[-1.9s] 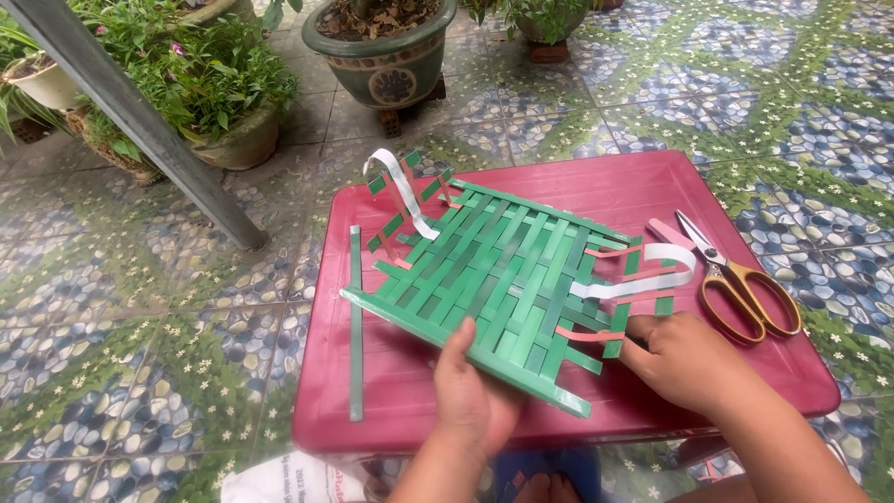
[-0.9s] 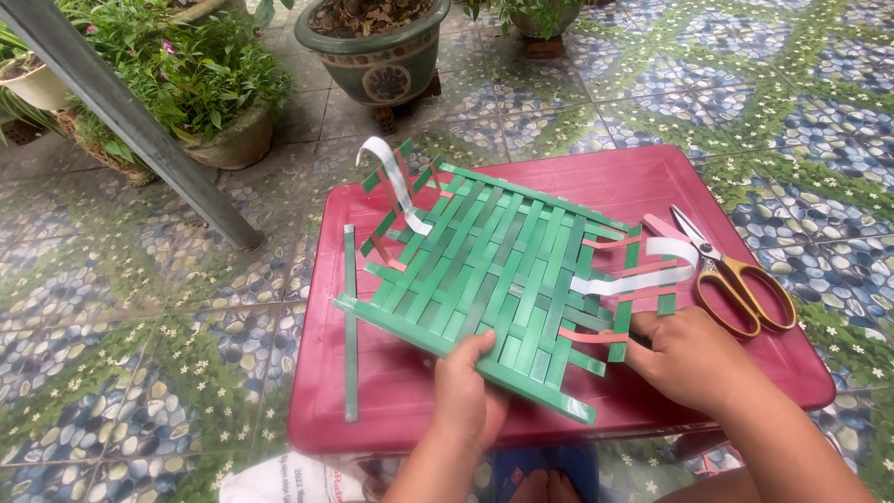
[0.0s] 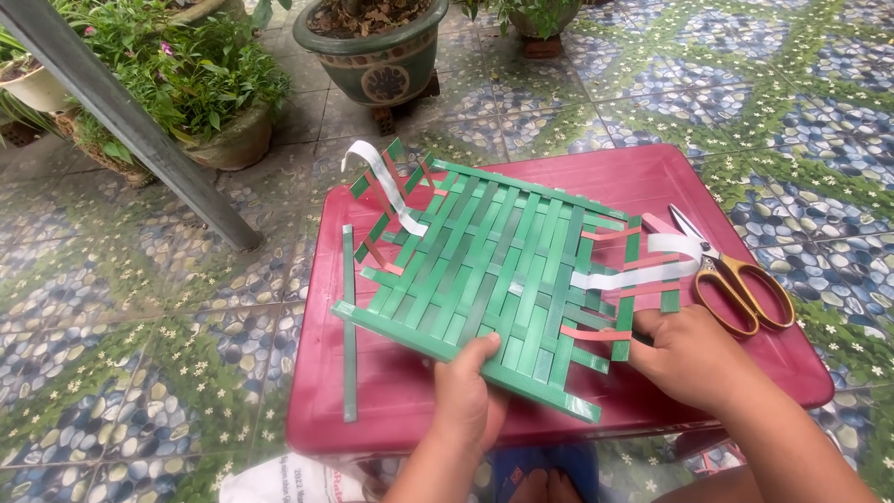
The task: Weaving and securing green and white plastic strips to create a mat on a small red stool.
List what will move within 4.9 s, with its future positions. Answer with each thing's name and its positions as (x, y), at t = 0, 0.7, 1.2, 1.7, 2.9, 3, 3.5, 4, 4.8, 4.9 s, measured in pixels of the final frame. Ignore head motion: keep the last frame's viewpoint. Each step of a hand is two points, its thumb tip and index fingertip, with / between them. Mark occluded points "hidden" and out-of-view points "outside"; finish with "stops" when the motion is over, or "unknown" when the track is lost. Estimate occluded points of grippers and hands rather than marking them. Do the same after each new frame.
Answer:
dark green plastic strip: (640, 337) (641, 333) (603, 318) (640, 332) (603, 320) (603, 320) (605, 322) (606, 322) (646, 336) (646, 336)
left hand: (498, 337)/(490, 310) (501, 338)/(497, 319) (498, 336)/(496, 315) (498, 337)/(496, 317) (494, 339)/(497, 312) (494, 339)/(498, 314) (496, 340)/(500, 315) (498, 344)/(501, 318) stops
right hand: (634, 342)/(652, 358) (610, 336)/(633, 338) (596, 335)/(631, 333) (622, 334)/(655, 361) (625, 335)/(629, 333) (625, 334)/(635, 343) (629, 335)/(632, 341) (624, 335)/(634, 331) (630, 345)/(635, 328) (629, 341)/(632, 323)

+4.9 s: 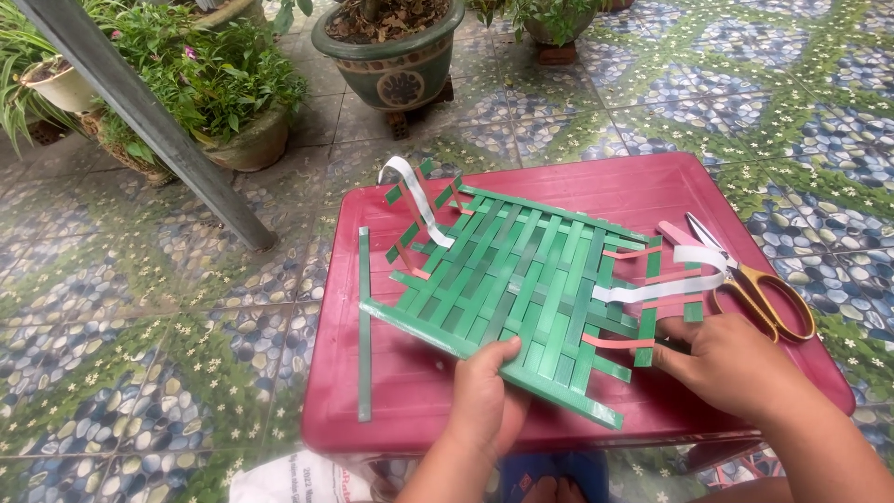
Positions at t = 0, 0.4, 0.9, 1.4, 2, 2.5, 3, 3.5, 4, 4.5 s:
dark green plastic strip: (662, 342) (663, 342) (662, 351) (666, 361) (659, 345) (659, 344) (656, 341) (623, 325) (659, 342) (664, 343)
left hand: (519, 343)/(519, 327) (517, 344)/(519, 323) (516, 343)/(520, 326) (513, 342)/(517, 330) (514, 342)/(518, 327) (515, 342)/(517, 329) (508, 339)/(511, 317) (514, 339)/(517, 322) (488, 317)/(490, 296) (467, 309)/(478, 296)
right hand: (645, 346)/(648, 329) (647, 347)/(643, 339) (652, 363)/(662, 359) (718, 359)/(714, 354) (654, 350)/(649, 346) (663, 348)/(678, 360) (646, 343)/(653, 346) (652, 342)/(647, 344) (644, 341)/(636, 334) (641, 336)/(630, 331)

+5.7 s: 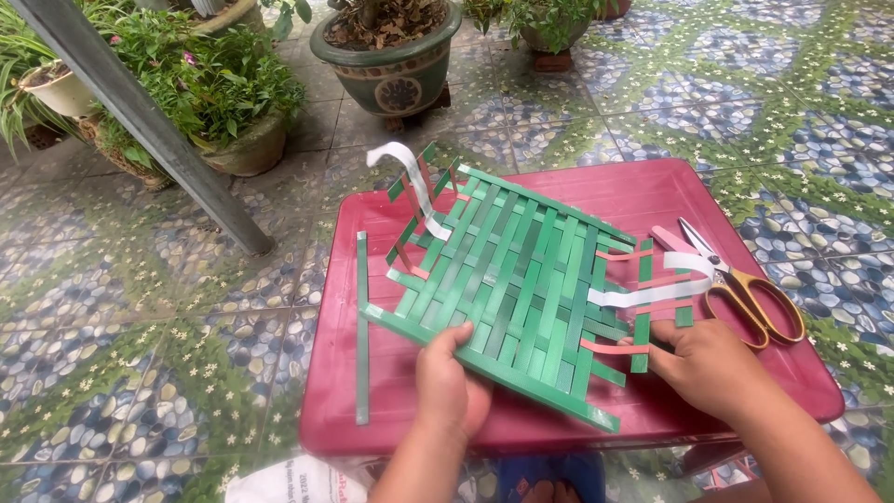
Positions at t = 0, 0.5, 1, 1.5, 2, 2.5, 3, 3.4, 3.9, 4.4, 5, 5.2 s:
dark green plastic strip: (659, 344) (660, 345) (657, 358) (657, 358) (657, 358) (661, 352) (665, 337) (661, 338) (629, 320) (669, 344) (675, 348) (676, 350)
right hand: (651, 348)/(628, 338) (655, 352)/(625, 336) (726, 337)/(710, 329) (508, 317)/(491, 292) (506, 319)/(481, 288) (710, 353)/(704, 349) (658, 345)/(649, 328) (659, 344)/(640, 324) (666, 349)/(669, 362) (664, 352)/(662, 335) (670, 354)/(668, 362) (664, 353)/(664, 358)

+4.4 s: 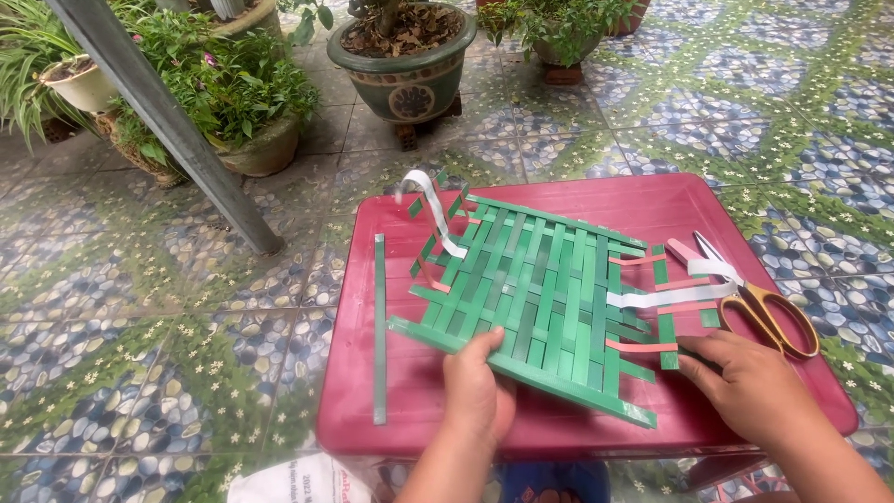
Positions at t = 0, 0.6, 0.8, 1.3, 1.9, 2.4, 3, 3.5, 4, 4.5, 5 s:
green woven plastic mat: (528, 292) (537, 294) (538, 297) (544, 291) (540, 308) (547, 318) (543, 239) (520, 238) (552, 246) (564, 252) (566, 263)
dark green plastic strip: (686, 354) (692, 358) (693, 360) (702, 358) (666, 345) (671, 338) (688, 218) (661, 207) (697, 226) (735, 240) (737, 258)
left hand: (501, 332)/(496, 320) (508, 336)/(504, 320) (501, 327)/(501, 311) (461, 327)/(487, 293) (437, 321)/(464, 322) (477, 344)/(462, 328) (488, 321)/(490, 325) (484, 315)/(481, 306) (495, 329)/(492, 324) (493, 331)/(496, 323) (472, 366)/(463, 323)
right hand: (681, 361)/(678, 345) (687, 363)/(683, 372) (681, 362)/(680, 367) (687, 359)/(665, 330) (721, 373)/(672, 342) (738, 363)/(694, 320) (860, 265)/(859, 239) (683, 265)/(674, 261) (728, 272)/(712, 265) (753, 301)/(752, 303) (723, 320)/(710, 289)

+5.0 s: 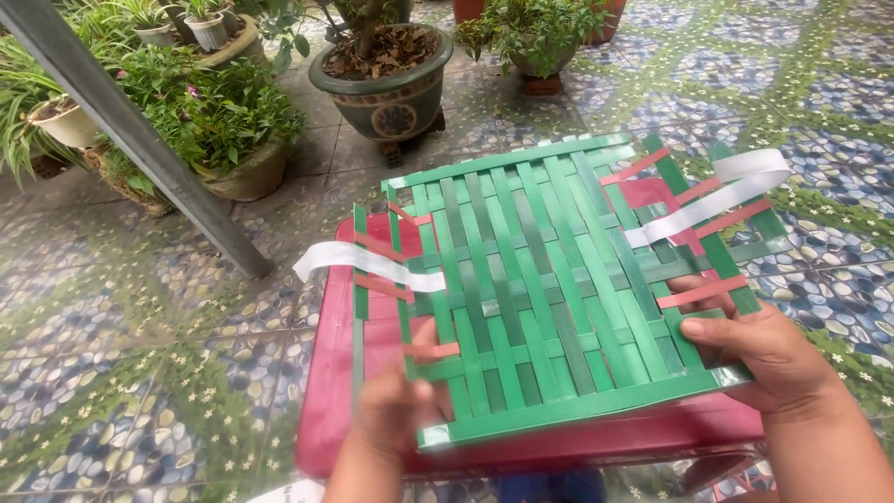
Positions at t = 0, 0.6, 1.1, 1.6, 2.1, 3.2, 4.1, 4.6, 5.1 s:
green woven plastic mat: (534, 277) (525, 304) (517, 303) (529, 308) (545, 312) (542, 299) (557, 298) (561, 296) (568, 293)
dark green plastic strip: (696, 264) (679, 271) (666, 273) (686, 283) (694, 278) (696, 260) (728, 265) (728, 256) (743, 250)
left hand: (446, 384)/(438, 340) (463, 356)/(464, 348) (447, 339)/(468, 341) (420, 391)/(431, 378) (530, 383)/(484, 342) (485, 341)/(486, 323) (497, 344)/(502, 326) (506, 344)/(506, 322) (510, 343)/(512, 321)
right hand: (687, 326)/(675, 294) (674, 334)/(663, 295) (659, 333)/(645, 300) (646, 338)/(638, 309) (682, 325)/(653, 304) (682, 257)/(654, 288) (721, 262)/(688, 234) (706, 260)/(686, 236) (725, 251)/(730, 289)

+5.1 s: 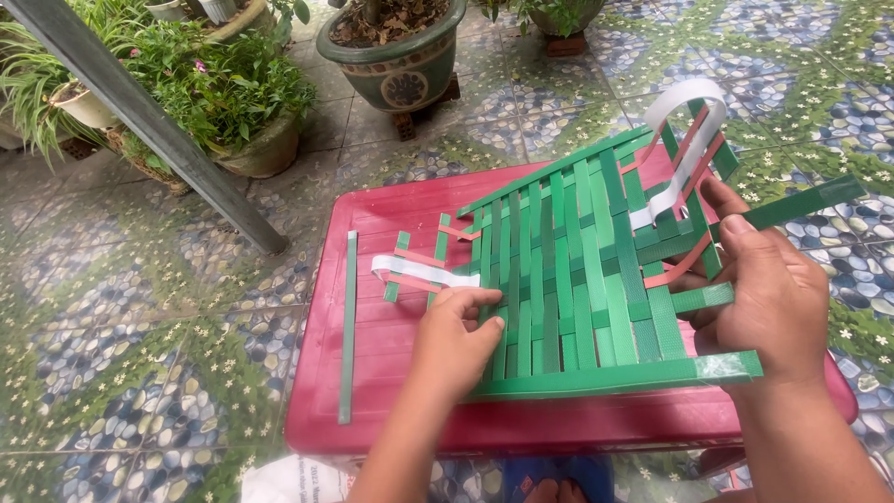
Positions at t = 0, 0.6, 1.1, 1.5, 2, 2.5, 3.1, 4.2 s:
green woven plastic mat: (556, 268) (553, 265) (560, 268) (543, 269) (533, 258) (520, 244) stops
dark green plastic strip: (754, 218) (749, 213) (752, 226) (722, 235) (710, 249) stops
left hand: (496, 321)/(501, 297) (512, 326)/(498, 296) (471, 393)/(484, 432) (421, 352)/(474, 328) (443, 310)/(457, 282) (448, 318)/(463, 295) (458, 319)/(473, 297) (464, 319)/(474, 296)
right hand: (733, 219)/(736, 264) (725, 225)/(706, 180) (710, 240)/(699, 213) (690, 253)/(677, 240) (684, 256)/(659, 237) (683, 240)/(646, 239) (656, 245)/(635, 245) (701, 237)/(666, 255)

